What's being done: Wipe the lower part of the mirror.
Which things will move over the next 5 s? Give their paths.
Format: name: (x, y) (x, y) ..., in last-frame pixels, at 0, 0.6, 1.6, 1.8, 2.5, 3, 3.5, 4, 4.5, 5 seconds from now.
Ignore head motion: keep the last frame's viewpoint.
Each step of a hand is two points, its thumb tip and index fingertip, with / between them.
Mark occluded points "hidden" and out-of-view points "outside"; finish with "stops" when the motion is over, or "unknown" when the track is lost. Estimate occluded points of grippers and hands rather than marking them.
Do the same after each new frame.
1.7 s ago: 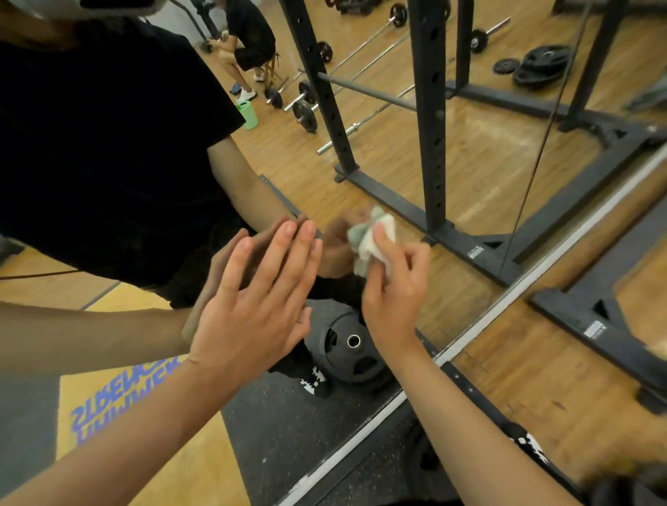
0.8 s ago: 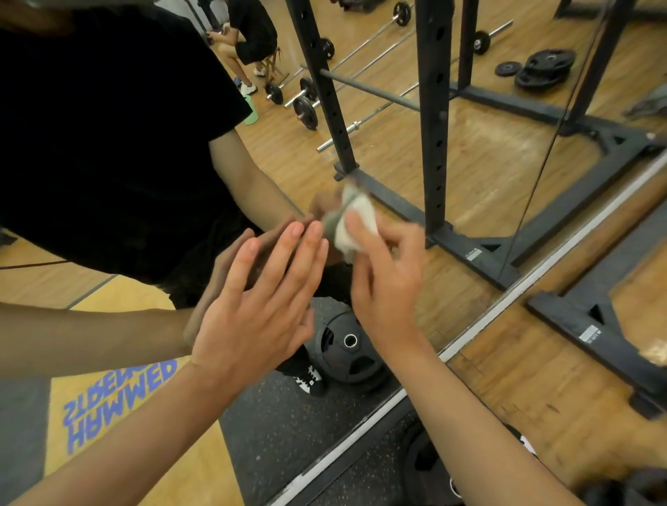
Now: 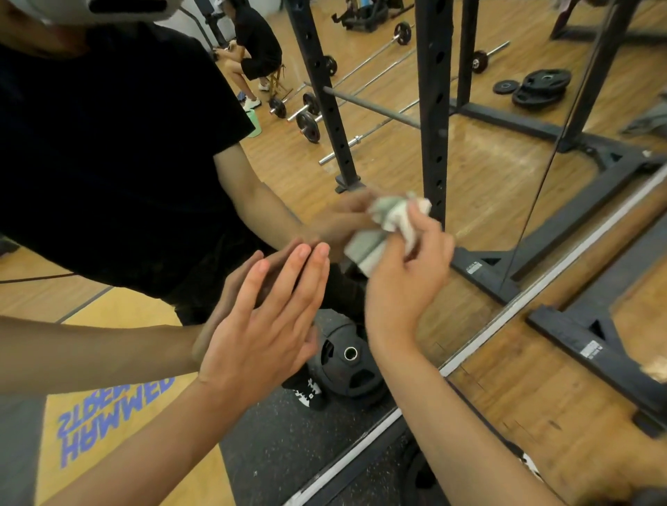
crumpled white wipe: (396, 225) (360, 220) (397, 228) (395, 228) (488, 217) (487, 214) (484, 219) (506, 212) (519, 217) (540, 146)
left hand: (308, 311)/(311, 249) (310, 311)/(313, 251) (305, 313)/(311, 253) (306, 311)/(308, 253) (306, 312)/(311, 251) (321, 312)/(330, 249) (437, 192)/(440, 108) (414, 188)/(443, 120) (418, 189)/(447, 113) (420, 190)/(451, 118)
right hand: (397, 229)/(402, 202) (349, 230)/(353, 203) (404, 217)/(414, 196) (397, 234)/(403, 210) (493, 215)/(494, 210) (490, 214)/(494, 208) (489, 220)/(489, 217) (512, 206)/(511, 204) (530, 208)/(527, 207) (544, 141)/(550, 132)

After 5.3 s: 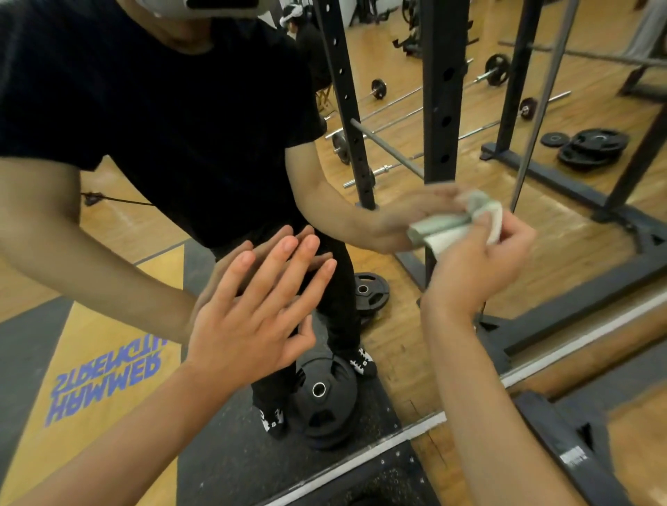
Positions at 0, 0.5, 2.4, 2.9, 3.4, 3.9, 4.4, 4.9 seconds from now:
crumpled white wipe: (471, 226) (476, 294) (471, 272) (470, 271) (469, 283) (461, 312) (457, 320) (462, 285)
left hand: (298, 298)/(316, 243) (300, 300)/(319, 246) (377, 340)/(385, 290) (375, 326)/(384, 281) (382, 339)/(390, 295) (401, 352)/(399, 312) (400, 360)/(395, 325) (391, 372)/(389, 349)
right hand: (489, 214)/(490, 213) (485, 289)/(487, 289) (474, 279)/(476, 263) (472, 275)/(476, 260) (468, 287)/(469, 272) (459, 315)/(463, 303) (460, 325)/(459, 314) (470, 288)/(465, 278)

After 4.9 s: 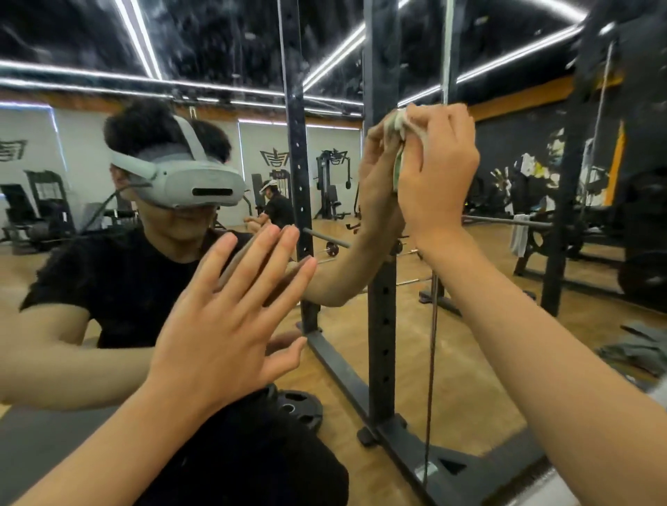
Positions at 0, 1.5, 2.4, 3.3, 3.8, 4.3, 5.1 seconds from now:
crumpled white wipe: (407, 131) (387, 160) (399, 191) (349, 48) (318, 31) outside (194, 133)
left hand: (302, 328)/(303, 248) (304, 326)/(277, 235) (294, 323)/(276, 238) (147, 265)/(114, 167) (162, 272)/(116, 173) (161, 271)/(117, 175) (140, 269)/(111, 177)
right hand: (417, 123)/(410, 122) (393, 166)/(381, 162) (408, 201)/(413, 176) (360, 34)/(354, 29) (335, 16)/(327, 15) outside (198, 144)/(194, 117)

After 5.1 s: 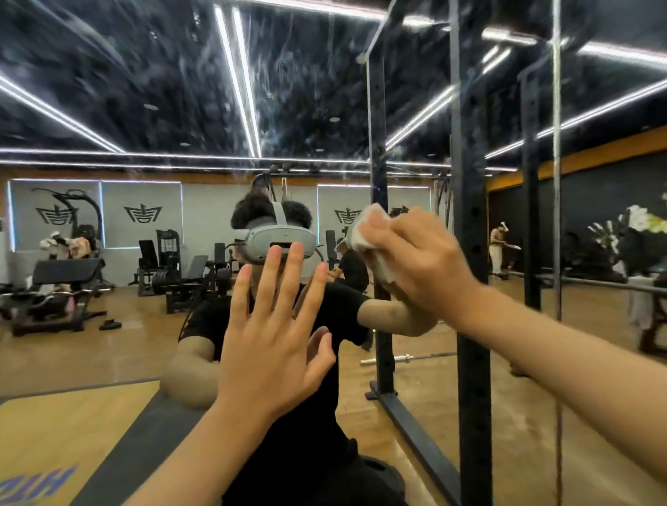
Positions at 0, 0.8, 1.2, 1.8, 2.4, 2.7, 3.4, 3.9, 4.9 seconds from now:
crumpled white wipe: (370, 233) (365, 128) (362, 141) (339, 203) (442, 209) (450, 211) (337, 294) (388, 261) (466, 266)
left hand: (322, 325)/(314, 261) (324, 324)/(314, 260) (325, 325)/(314, 261) (322, 324)/(312, 260) (317, 337)/(313, 269) (277, 220)/(302, 163) (233, 226)/(287, 176) (235, 238)/(289, 178) (233, 242)/(290, 171)
right hand: (371, 239)/(371, 222) (383, 131)/(367, 128) (374, 151)/(353, 146) (351, 208)/(341, 202) (448, 221)/(450, 201) (440, 218)/(457, 208) (331, 297)/(345, 292) (376, 273)/(400, 261) (471, 262)/(474, 271)

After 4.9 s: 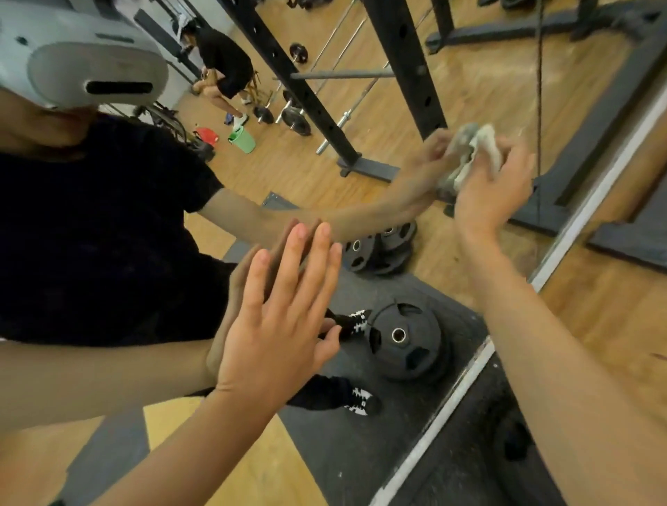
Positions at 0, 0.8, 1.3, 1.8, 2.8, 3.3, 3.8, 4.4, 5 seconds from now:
crumpled white wipe: (480, 152) (407, 275) (412, 146) (398, 130) (446, 146) (419, 186) (417, 243) (442, 245) (457, 247)
left hand: (331, 312)/(323, 237) (338, 316)/(326, 238) (258, 350)/(237, 271) (269, 354)/(242, 272) (257, 345)/(242, 273) (258, 344)/(242, 272) (257, 343)/(238, 271) stops
right hand: (486, 150)/(489, 152) (412, 280)/(417, 272) (412, 155)/(422, 139) (397, 149)/(411, 125) (453, 143)/(460, 136) (419, 191)/(429, 173) (418, 251)/(426, 232) (445, 252)/(452, 237) (455, 246)/(464, 236)

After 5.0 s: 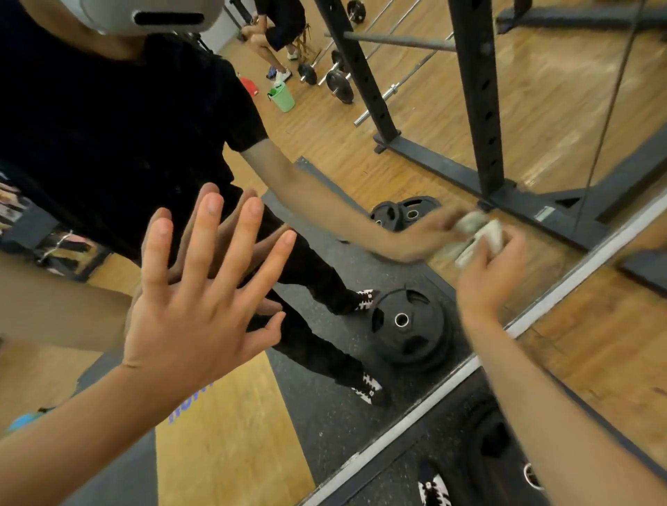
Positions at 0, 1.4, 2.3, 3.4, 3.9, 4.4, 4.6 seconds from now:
crumpled white wipe: (485, 240) (429, 280) (464, 282) (399, 331) (327, 397) (363, 339) (307, 399)
left hand: (272, 295)/(266, 220) (290, 316)/(278, 226) (289, 317)/(280, 228) (282, 319)/(287, 227) (269, 378)/(280, 294) (347, 363)/(347, 326) (276, 404)/(302, 336)
right hand: (484, 239)/(495, 230) (426, 290)/(437, 274) (473, 283)/(472, 286) (399, 336)/(399, 333) (329, 401)/(337, 384) (365, 346)/(376, 332) (312, 403)/(311, 388)

